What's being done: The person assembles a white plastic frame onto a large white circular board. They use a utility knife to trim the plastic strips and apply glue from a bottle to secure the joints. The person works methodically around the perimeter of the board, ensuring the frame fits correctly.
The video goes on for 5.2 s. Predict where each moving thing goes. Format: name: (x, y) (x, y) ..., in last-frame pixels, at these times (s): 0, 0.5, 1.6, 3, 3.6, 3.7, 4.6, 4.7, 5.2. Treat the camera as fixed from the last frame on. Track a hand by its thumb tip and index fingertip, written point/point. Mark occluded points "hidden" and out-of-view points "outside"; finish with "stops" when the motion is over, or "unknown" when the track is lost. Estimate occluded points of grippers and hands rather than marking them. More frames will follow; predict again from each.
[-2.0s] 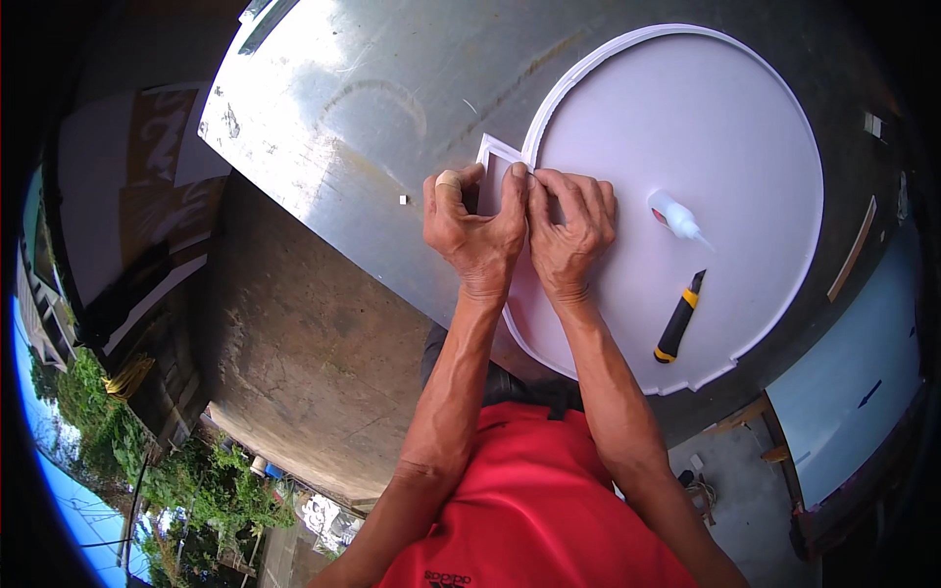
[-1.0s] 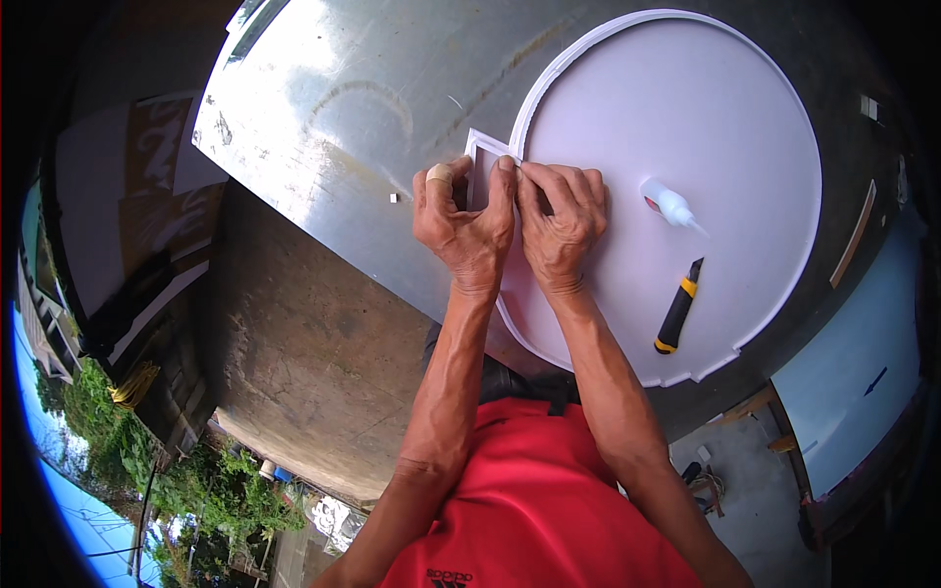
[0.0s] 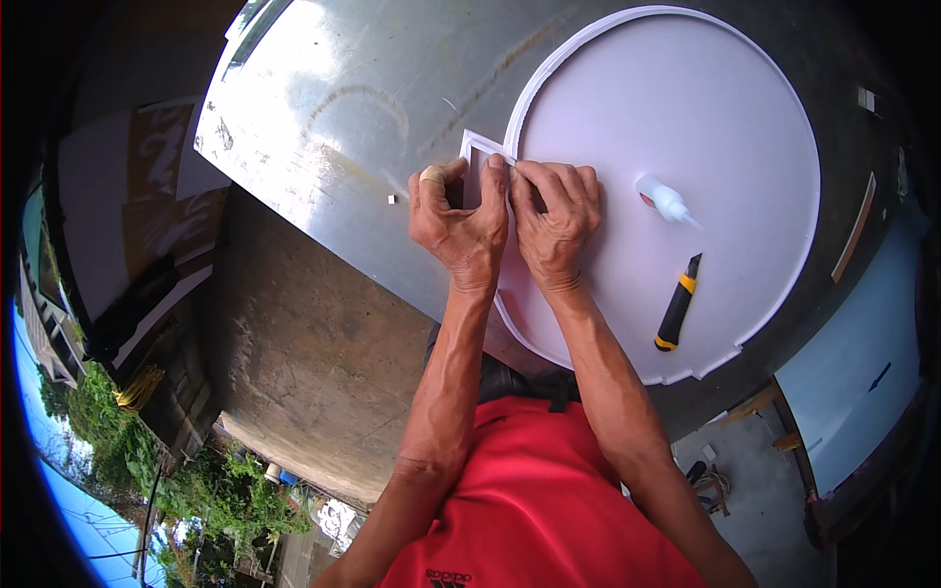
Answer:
white glue bottle with thin nozzle: (663, 198) (663, 198) (663, 198) (592, 278) (579, 287) (579, 288) (597, 303) (616, 300) (663, 219)
left hand: (495, 158)/(464, 169) (495, 157)/(464, 169) (503, 142)/(463, 154) (497, 140)/(461, 149) (497, 141)/(460, 150) (498, 140)/(460, 149) (501, 140)/(457, 142) (501, 140)/(456, 144) (497, 142)/(463, 151)
right hand: (521, 174)/(523, 167) (521, 170)/(523, 165) (634, 221)/(673, 220) (587, 262)/(601, 251) (578, 269)/(589, 265) (577, 269)/(588, 266) (591, 281)/(606, 280) (599, 283)/(620, 272) (644, 211)/(658, 188)

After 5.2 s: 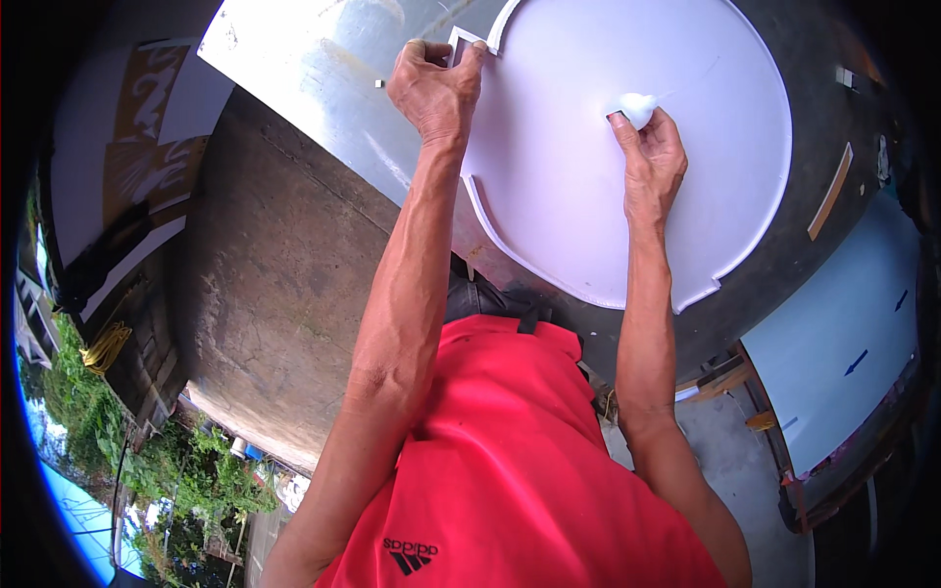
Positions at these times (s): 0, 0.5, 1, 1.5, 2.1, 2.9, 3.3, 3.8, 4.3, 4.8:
white glue bottle with thin nozzle: (634, 109) (640, 81) stops
long white plastic strip with bent end: (453, 40) (454, 41) (459, 40) (460, 41) (454, 69) (460, 68) (460, 65) (464, 53) stops
left hand: (481, 48)/(449, 58) (480, 47)/(446, 56) (485, 49)/(454, 57) (483, 44)/(451, 54) (455, 98)/(444, 86) (458, 99)/(448, 93) (457, 102)/(452, 84) (456, 106)/(457, 61) stops
right hand: (616, 114)/(631, 102) (627, 102)/(641, 101) (504, 51)/(515, 63) (505, 56)/(514, 61) (509, 56)/(518, 63) (515, 57)/(526, 62) (517, 50)/(527, 47) (489, 49)/(494, 42) stops

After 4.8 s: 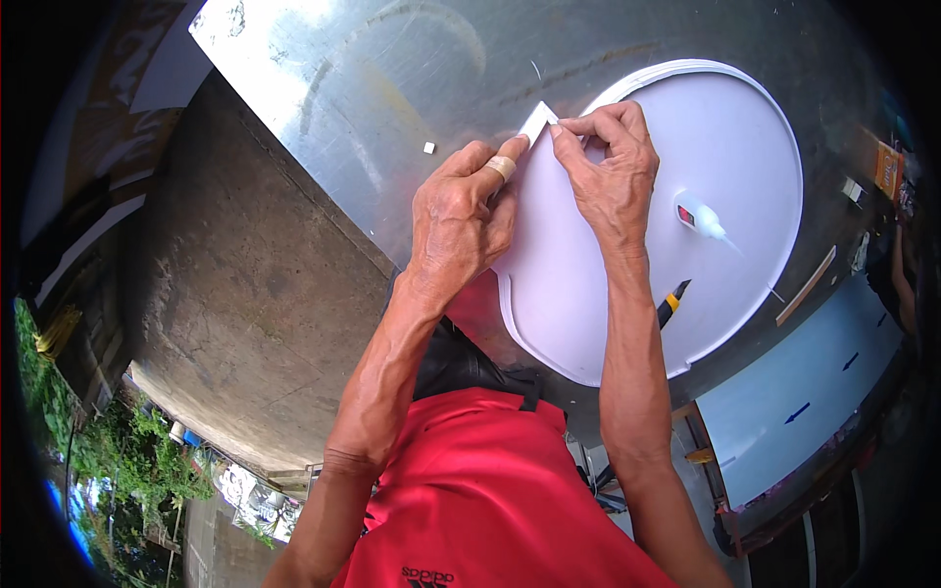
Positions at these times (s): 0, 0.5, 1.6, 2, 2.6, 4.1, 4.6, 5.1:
left hand: (500, 193)/(521, 138) (504, 182)/(525, 131) (498, 181)/(516, 138) (511, 175)/(520, 135) stops
right hand: (559, 132)/(566, 131) (556, 133)/(566, 133) (576, 165)/(584, 157) (576, 164)/(584, 155) (576, 166)/(582, 157) (573, 164)/(579, 160) (572, 162)/(578, 159) (576, 158)/(583, 169)

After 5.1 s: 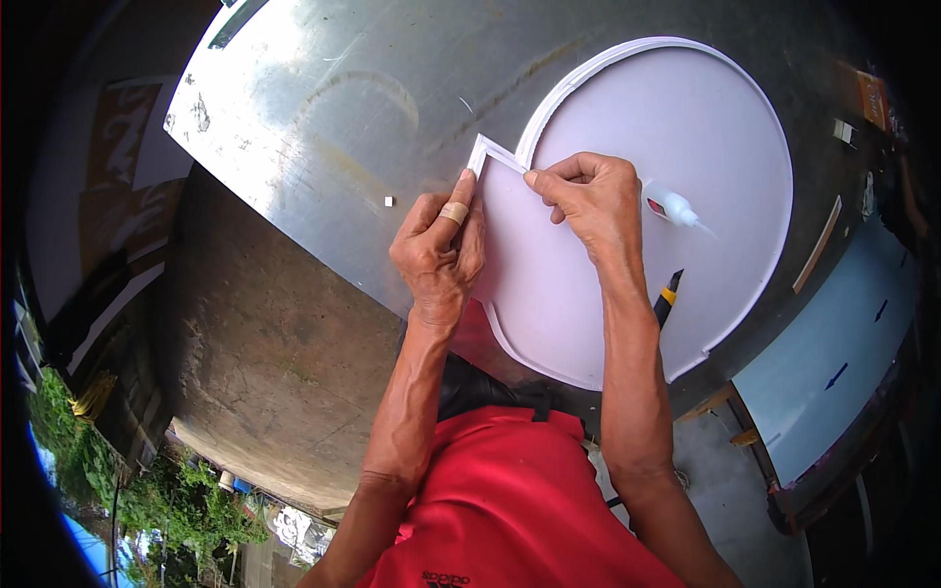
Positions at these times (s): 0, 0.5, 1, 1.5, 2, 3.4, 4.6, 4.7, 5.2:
white glue bottle with thin nozzle: (670, 206) (670, 206) (670, 206) (670, 206) (670, 206) (670, 206) (596, 264) (589, 264) (576, 262)
long white plastic strip with bent end: (475, 159) (476, 158) (478, 158) (474, 175) (478, 155) (431, 332) (426, 322) stops
left hand: (472, 205)/(470, 171) (471, 204)/(471, 172) (475, 204)/(472, 174) (469, 220)/(462, 203) (462, 231)/(473, 171) (452, 216)/(483, 154) (450, 198)/(466, 134) (447, 200)/(464, 131) (450, 202)/(466, 126)
right hand: (533, 175)/(544, 184) (539, 169)/(543, 182) (526, 171)/(544, 186) (528, 168)/(548, 186) (524, 168)/(542, 185) (512, 166)/(529, 178) (589, 268)/(606, 252) (587, 269)/(601, 254) (581, 263)/(590, 253)

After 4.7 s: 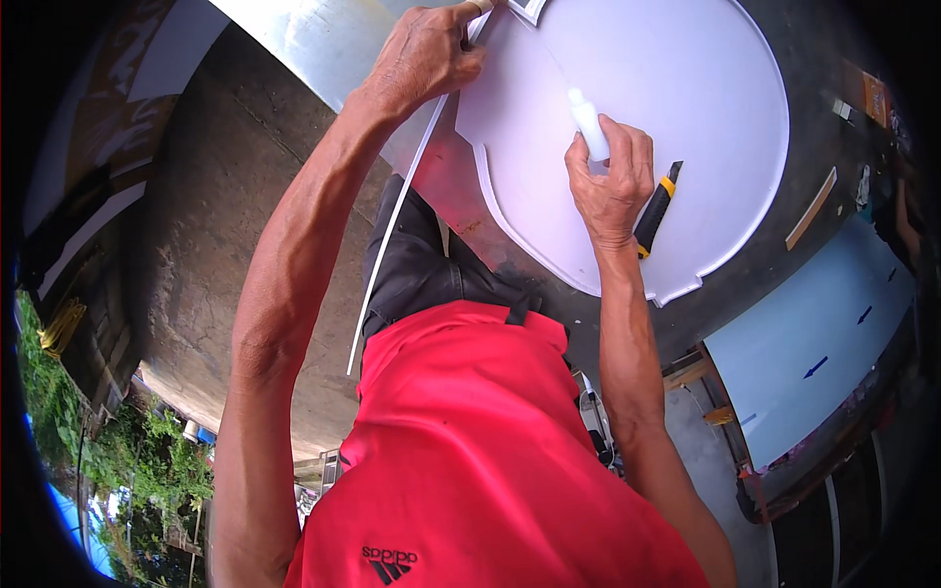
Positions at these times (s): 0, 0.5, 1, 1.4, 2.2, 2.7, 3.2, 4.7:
white glue bottle with thin nozzle: (590, 128) (577, 120) (575, 125) (571, 122) (574, 129) (580, 139) (634, 144) (685, 82)
left hand: (453, 49)/outside (457, 49)/outside (469, 48)/outside (469, 48)/outside (469, 50)/outside (471, 48)/outside (471, 49)/outside (475, 52)/(480, 15)
right hand: (586, 140)/(602, 118) (581, 129)/(592, 110) (580, 134)/(590, 115) (574, 131)/(585, 112) (580, 140)/(590, 121) (585, 149)/(595, 131) (628, 152)/(635, 132) (527, 18)/(543, 15)

